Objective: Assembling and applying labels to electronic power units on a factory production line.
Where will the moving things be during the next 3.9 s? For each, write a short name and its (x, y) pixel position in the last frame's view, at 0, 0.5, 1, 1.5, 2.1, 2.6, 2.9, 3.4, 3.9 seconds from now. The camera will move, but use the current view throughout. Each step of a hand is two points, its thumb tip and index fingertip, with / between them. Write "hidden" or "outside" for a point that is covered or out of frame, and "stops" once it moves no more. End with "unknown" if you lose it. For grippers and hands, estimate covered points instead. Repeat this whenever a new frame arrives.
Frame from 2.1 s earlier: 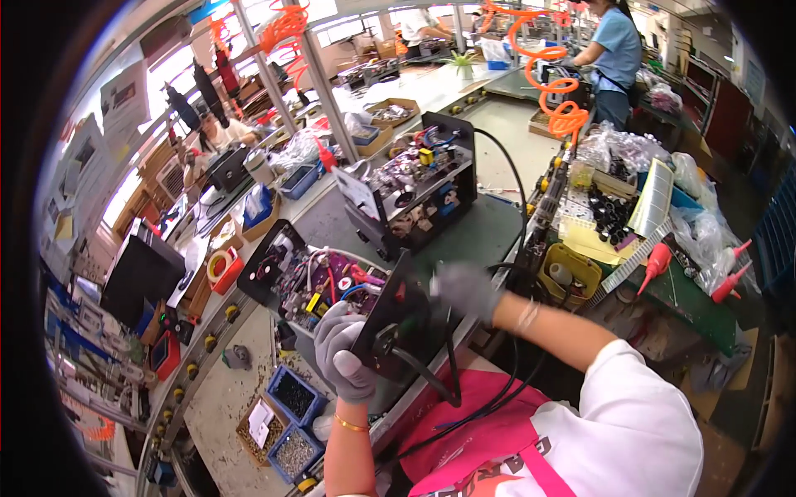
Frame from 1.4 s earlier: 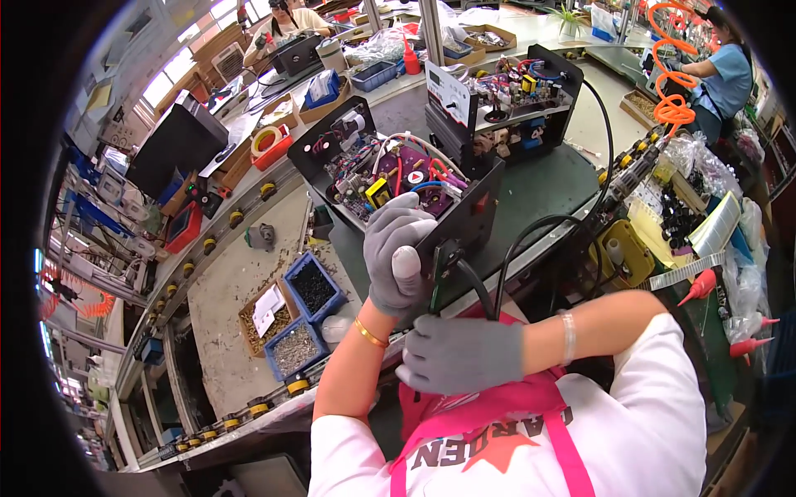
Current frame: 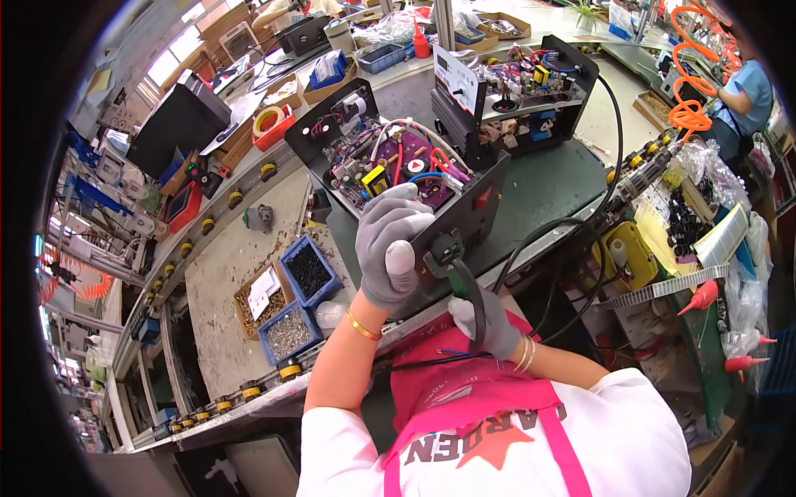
black open power unit with cord: (400, 180) (402, 178) (398, 163) stops
black open power unit with cord: (520, 99) (520, 99) (531, 95) (503, 127) (494, 104) (494, 104) (511, 101) (505, 103) (514, 105)
dark green wrench: (459, 286) (598, 240) (612, 115) (611, 247) (661, 219) (593, 114) (612, 138) (612, 123) (726, 70)
left hand: (421, 246)/(431, 220) (426, 226)/(432, 215) (489, 102)/(465, 77) (413, 76)/(409, 53) (636, 272)/(621, 258) (588, 167)/(584, 138) (575, 175)/(560, 137) (563, 176)/(555, 168) (565, 173)/(547, 165)
right hand: (451, 305)/(458, 300) (577, 245)/(573, 248) (601, 116)/(596, 123) (608, 268)/(597, 256) (688, 157)/(699, 130) (669, 157)/(670, 145) (596, 170)/(612, 153) (587, 157)/(585, 149) (723, 90)/(679, 72)

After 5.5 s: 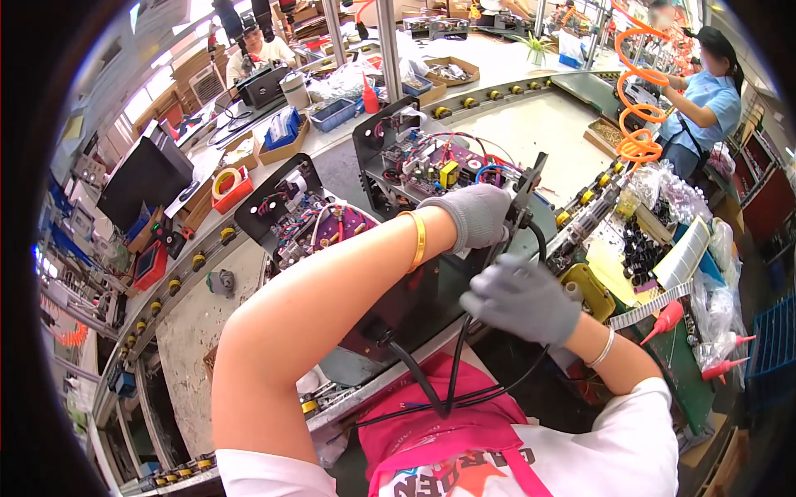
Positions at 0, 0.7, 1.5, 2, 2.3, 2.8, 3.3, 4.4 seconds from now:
black open power unit with cord: (442, 174) (440, 174) (443, 174) (440, 174) (444, 172) (442, 173) (450, 175) (469, 193)
dark green wrench: (491, 258) (493, 279) (501, 244) (490, 274) (493, 272) (499, 260) (500, 274) (653, 345)
left hand: (499, 235)/(491, 214) (496, 240)/(493, 220) (500, 234)/(494, 218) (490, 241)/(489, 217) (500, 240)/(488, 222) (493, 238)/(491, 217) (502, 236)/(504, 215) (488, 225)/(508, 190)
right hand: (497, 298)/(488, 290) (474, 302)/(467, 304) (489, 311)/(480, 297) (467, 302)/(467, 317) (540, 256)/(537, 246) (490, 324)/(488, 319) (514, 280)/(532, 264) (641, 346)/(648, 340)

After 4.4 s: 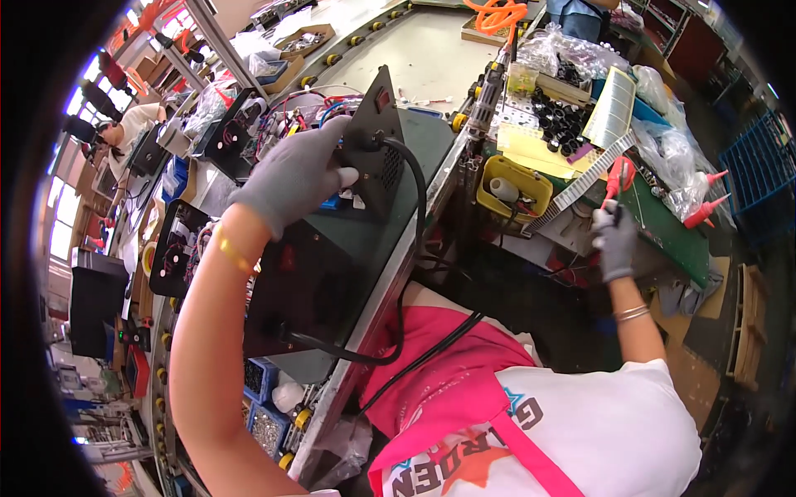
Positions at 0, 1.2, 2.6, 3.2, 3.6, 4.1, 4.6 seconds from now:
black open power unit with cord: (255, 280) (233, 277) (229, 268) stops
black open power unit with cord: (317, 147) (300, 162) (287, 158) stops
long strip of barcode labels: (582, 184) (582, 184) (576, 176) (564, 108) (310, 358) (285, 412) (311, 390)
left hand: (344, 167)/(347, 123) (261, 333)/(204, 339) (226, 327)/(203, 319) (249, 363)/(206, 363) (356, 371)/(351, 331) (168, 452)/(148, 399) (171, 487)/(151, 445)
right hand: (598, 213)/(604, 204) (352, 180)/(363, 178) (617, 129)/(620, 127) (572, 86)/(580, 38) (369, 377)/(275, 375) (374, 372)/(358, 376) (451, 339)/(449, 332)

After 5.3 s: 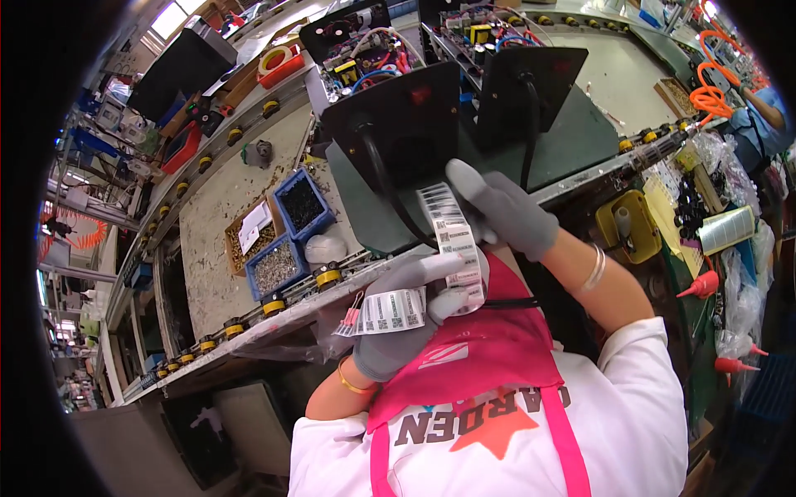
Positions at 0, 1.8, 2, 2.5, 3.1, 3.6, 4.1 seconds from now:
small barcode sticker: hidden (412, 137) (407, 140) (389, 107) (386, 96) stops
left hand: (456, 300)/(452, 257) (420, 225)/(398, 181) (423, 231)/(402, 187) (427, 248)/(406, 203) (430, 256)/(411, 210) (427, 258)/(409, 213) (430, 240)/(394, 185)
right hand: (457, 178)/(449, 212) (434, 141)/(427, 144) (427, 141)/(418, 143) (413, 114)/(403, 121) (401, 106)/(396, 112) (397, 95)/(393, 112) (453, 144)/(442, 154)

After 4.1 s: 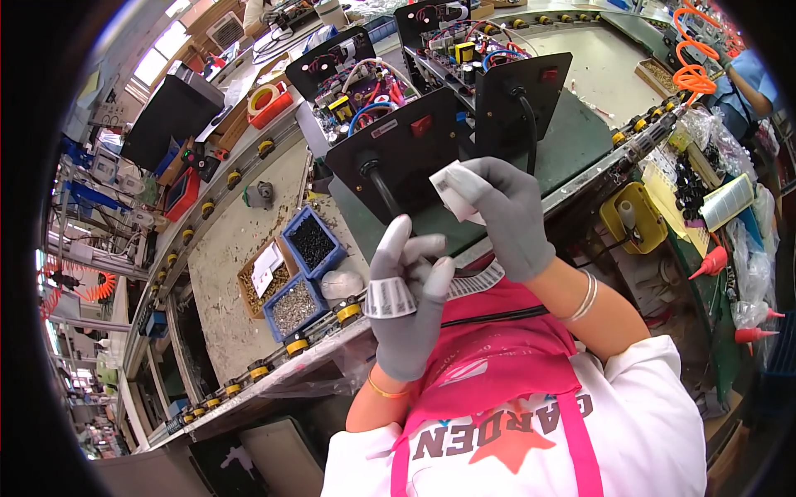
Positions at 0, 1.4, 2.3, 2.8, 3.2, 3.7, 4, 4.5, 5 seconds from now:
long strip of barcode labels: (476, 282) (523, 267) (546, 265) (544, 252) (545, 251) (540, 251) (541, 252) (537, 264) (469, 317)
small barcode sticker: hidden (568, 166) (553, 108) (527, 67) stops
left hand: (446, 268)/(403, 219) (529, 252)/(500, 198) (527, 241)/(500, 196) (520, 250)/(496, 210) (519, 251)/(496, 211) (518, 252)/(495, 213) (517, 252)/(494, 212) (507, 278)/(491, 236) (521, 354)/(533, 327)
right hand: (455, 170)/(445, 181) (574, 173)/(561, 174) (553, 115)/(544, 119) (525, 73)/(523, 86) (522, 73)/(520, 86) (521, 75)/(519, 83) (518, 69)/(519, 85) (526, 116)/(538, 126) (479, 275)/(458, 315)

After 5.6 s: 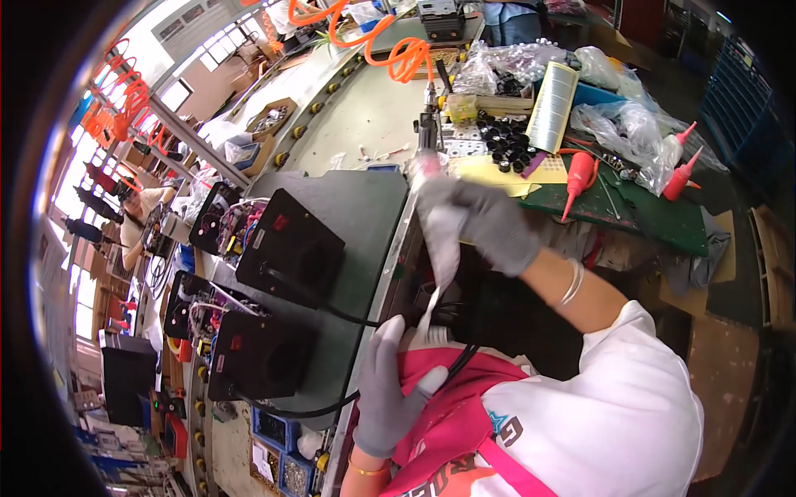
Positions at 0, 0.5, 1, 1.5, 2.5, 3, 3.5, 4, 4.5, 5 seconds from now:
long strip of barcode labels: (440, 255) (527, 231) (491, 262) stops
yellow-backed sheet of silver labels: hidden hidden hidden (578, 92) (312, 384) (338, 399) (334, 419) (338, 456) (347, 468) (348, 466)
silver rating label: hidden hidden hidden hidden (289, 347) (327, 377) (312, 297) (285, 387) (274, 361) (265, 349)
left hand: (443, 373)/(410, 332) (431, 364)/(409, 337) (420, 372)/(402, 353) (413, 374)/(394, 352) (325, 386)/(305, 368) (336, 392)/(311, 374) (318, 414)/(291, 396) (324, 420)/(323, 416) (323, 428)/(304, 411) (323, 427)/(304, 410)
right hand: (441, 210)/(425, 193) (562, 123)/(569, 111) (574, 117)/(593, 117) (588, 99)/(593, 100) (312, 367)/(281, 353) (319, 365)/(299, 359) (308, 281)/(305, 285) (305, 365)/(298, 357) (278, 347)/(281, 350) (266, 335)/(273, 338)

